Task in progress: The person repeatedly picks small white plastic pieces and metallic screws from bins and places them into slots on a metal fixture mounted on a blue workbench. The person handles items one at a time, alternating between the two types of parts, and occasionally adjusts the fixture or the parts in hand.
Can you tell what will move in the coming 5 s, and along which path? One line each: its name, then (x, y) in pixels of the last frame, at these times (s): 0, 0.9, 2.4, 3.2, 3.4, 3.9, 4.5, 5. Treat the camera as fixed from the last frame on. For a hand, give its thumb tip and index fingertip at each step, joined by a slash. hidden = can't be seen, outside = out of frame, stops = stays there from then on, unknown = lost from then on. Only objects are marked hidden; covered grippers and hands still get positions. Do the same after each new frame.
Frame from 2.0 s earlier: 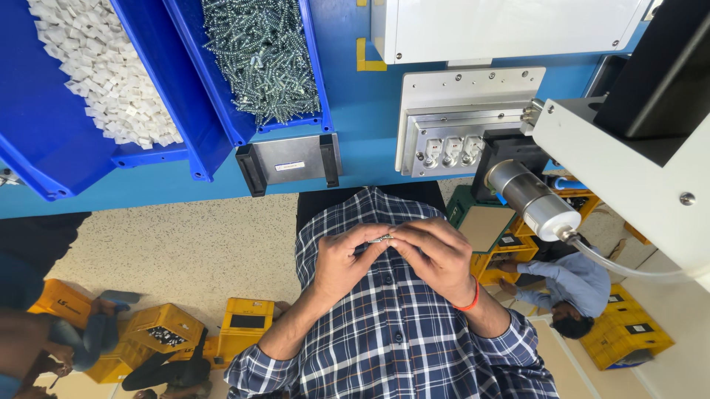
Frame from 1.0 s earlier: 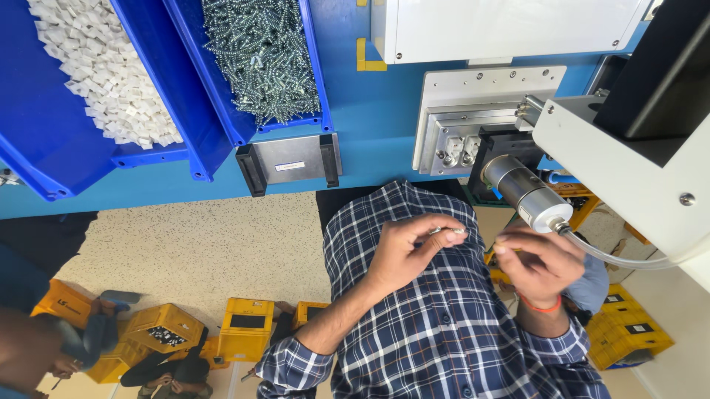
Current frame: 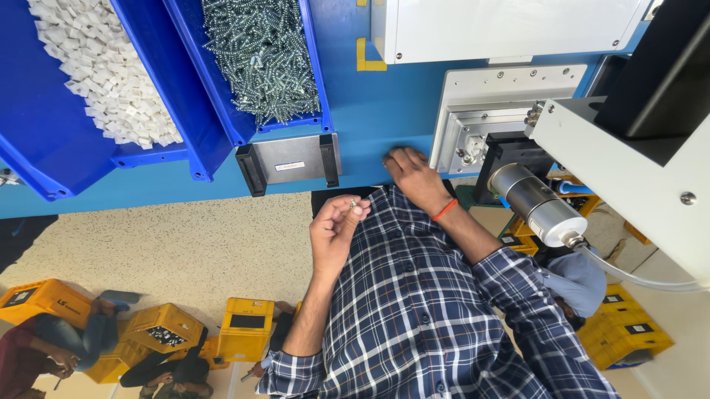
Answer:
small bunch of metal screws: (353, 206) (369, 210) (361, 216) (377, 198) (372, 200) (401, 211) (371, 209) hidden
left hand: (358, 209)/(358, 200) (382, 212)/(383, 202) (372, 221)/(374, 211) (381, 200)/(391, 195) (374, 202)/(382, 195) (398, 208)/(410, 199) (377, 213)/(379, 177) (340, 175)/(341, 154)
right hand: (392, 168)/(390, 161) (563, 159)/(566, 161) (465, 176)/(469, 171) (460, 183)/(474, 181) (454, 162)/(461, 155) (404, 224)/(412, 219) (417, 185)/(426, 167) (419, 193)/(426, 188)

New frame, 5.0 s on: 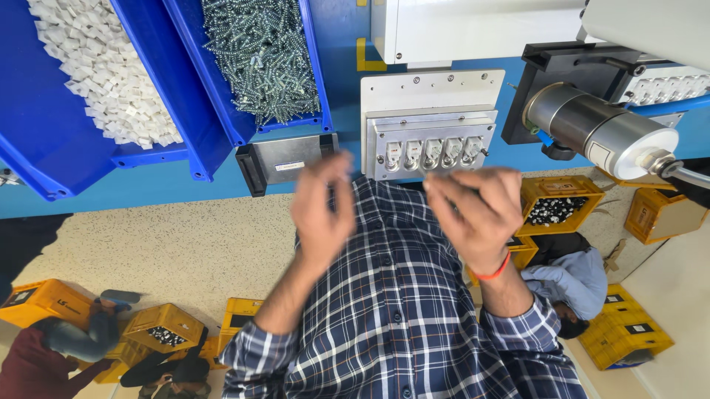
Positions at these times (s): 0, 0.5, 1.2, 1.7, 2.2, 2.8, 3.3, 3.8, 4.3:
metal five-slot fixture plate: (433, 152) (433, 152) (433, 152) (433, 152) (433, 152) (433, 152) (364, 209) (289, 173) (296, 173)
metal screw: hidden hidden (296, 97) (272, 102) (389, 214) (392, 158) hidden hidden hidden
left hand: (344, 172)/(346, 151) (313, 101)/(302, 93) (298, 107)/(289, 94) (276, 107)/(267, 86) (385, 230)/(378, 202) (316, 204)/(314, 192) (253, 215)/(249, 208) (233, 218)/(225, 210) (255, 205)/(248, 197)
right hand: (425, 189)/(432, 184) (418, 165)/(422, 157) (412, 162)/(415, 148) (374, 206)/(382, 190) (393, 228)/(395, 216) (394, 174)/(400, 148) (380, 204)/(373, 187) (280, 177)/(268, 150) (460, 177)/(465, 174)

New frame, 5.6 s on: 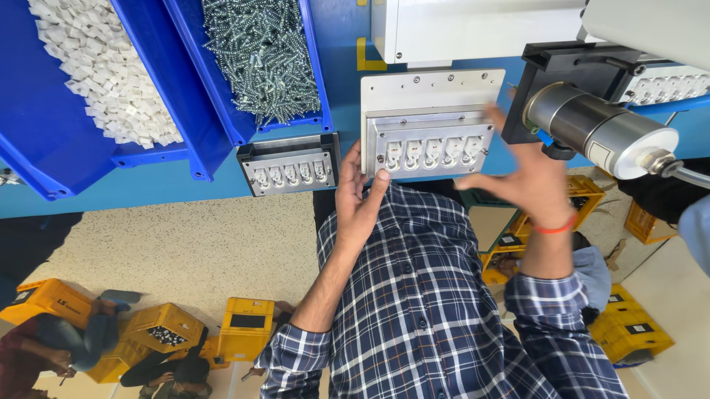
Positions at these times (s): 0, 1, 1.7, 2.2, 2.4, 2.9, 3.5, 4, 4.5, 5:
small bunch of metal screws: hidden hidden (239, 80) (380, 219) (367, 221) (396, 225) (400, 226) (279, 244) (260, 241) (270, 234)
handful of white plastic pieces: hidden hidden hidden hidden hidden hidden (105, 102) (91, 105) (90, 125) (108, 130)
left hand: (385, 174)/(363, 141) (299, 85)/(267, 53) (249, 74)/(239, 52) (386, 224)/(385, 203) (360, 211)/(359, 191) (119, 113)/(70, 81) (54, 86)/(65, 58) (57, 90)/(68, 87) (81, 109)/(75, 98) (75, 119)/(87, 105)
right hand: (454, 186)/(485, 109) (570, 110)/(613, 94) (511, 173)/(518, 161) (405, 262)/(415, 232) (369, 253)/(379, 221) (395, 244)/(399, 226) (404, 244)/(405, 227) (281, 267)/(283, 247) (259, 266)/(259, 243) (269, 263)/(269, 237)

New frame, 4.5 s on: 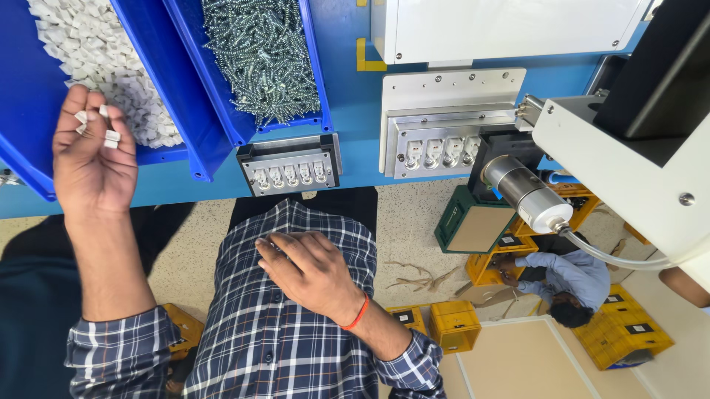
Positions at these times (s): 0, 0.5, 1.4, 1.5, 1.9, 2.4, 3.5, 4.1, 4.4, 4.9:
small bunch of metal screws: (262, 242) (271, 235) (237, 234) (242, 232) (295, 205) (319, 168) hidden hidden hidden hidden
handful of white plastic pieces: (99, 126) (116, 132) (228, 237) (234, 237) (234, 235) (245, 219) (278, 217) (263, 214) (256, 207) (264, 208)
left hand: (90, 111)/(85, 101) (84, 121)/(96, 107) (227, 235)/(246, 214) (233, 234)/(255, 212) (220, 220)/(234, 215) (237, 212)/(251, 210) (271, 203)/(286, 207) (254, 200)/(270, 200) (254, 201)/(267, 196) (272, 206)/(280, 188)
right hand: (261, 267)/(261, 244) (270, 264)/(270, 238) (253, 260)/(237, 244) (257, 255)/(241, 238) (301, 224)/(292, 215) (320, 174)/(320, 168) (284, 212)/(282, 206) (306, 175)/(303, 169) (307, 173)/(304, 168) (276, 214)/(276, 198)

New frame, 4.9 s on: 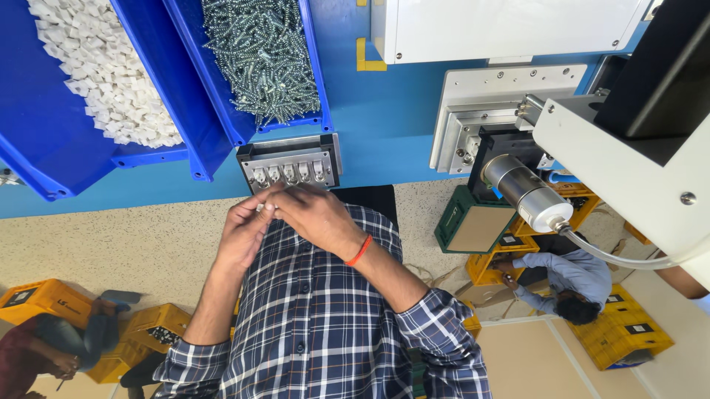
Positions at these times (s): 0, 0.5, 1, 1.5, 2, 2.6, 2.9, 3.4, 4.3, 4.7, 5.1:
handful of white plastic pieces: (263, 207) (250, 207) (250, 207) (248, 205) (240, 210) (239, 207) (242, 209) (220, 207) hidden hidden hidden
bunch of white switch assemblies: hidden hidden hidden hidden hidden hidden hidden hidden (291, 173) (251, 184) (288, 174)
left hand: (270, 206)/(278, 187) (243, 199)/(260, 192) (244, 202)/(252, 201) (253, 202)/(256, 202) (228, 197)/(240, 192) (230, 204)/(241, 197) (232, 207)/(244, 204) (209, 199)/(226, 197) (242, 194)/(234, 180) (252, 195)/(240, 179) (291, 184)/(281, 170)
right hand: (275, 214)/(275, 198) (290, 180)/(286, 175) (291, 167)/(288, 169) (266, 212)/(261, 200) (275, 182)/(270, 175) (274, 174)/(270, 173) (273, 174)/(270, 170) (256, 196)/(250, 192) (260, 175)/(255, 172) (276, 188)/(275, 177) (307, 178)/(305, 168)

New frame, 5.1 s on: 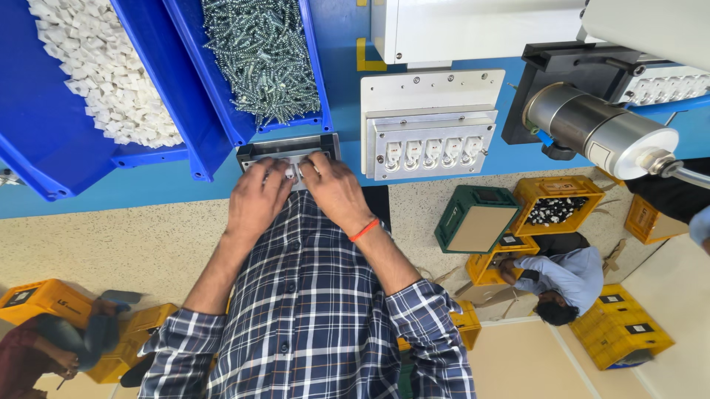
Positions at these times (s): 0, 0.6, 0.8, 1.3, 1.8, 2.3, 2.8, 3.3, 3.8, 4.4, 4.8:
metal five-slot fixture plate: (292, 173) (292, 173) (292, 173) (290, 170) (331, 198) hidden hidden hidden hidden hidden hidden
metal five-slot fixture plate: (433, 152) (433, 152) (433, 152) (433, 152) (433, 152) (441, 154) (449, 154) (307, 206) (286, 183) (294, 175) (294, 175)
metal five-slot fixture plate: hidden hidden (635, 87) (635, 87) (635, 87) (635, 87) (641, 88) (466, 183) (433, 155) stops
bunch of white switch assemblies: (288, 172) (246, 196) (175, 199) (2, 206) hidden hidden hidden hidden hidden hidden hidden
left hand: (292, 183)/(281, 168) (218, 181)/(245, 176) (202, 193)/(226, 179) (6, 174)/(11, 159) (58, 150)/(24, 150) (419, 156)/(434, 116) (426, 150)/(439, 118) (301, 221)/(292, 183) (285, 204)/(278, 164) (309, 193)/(293, 157) (369, 235)/(373, 224)
right hand: (308, 176)/(305, 166) (296, 200)/(295, 184) (220, 214)/(197, 202) (277, 182)/(260, 156) (344, 197)/(339, 176) (565, 150)/(580, 137) (578, 89)/(603, 53) (463, 204)/(478, 156) (415, 185)/(416, 122) (604, 65)/(661, 45) (614, 57)/(669, 38)

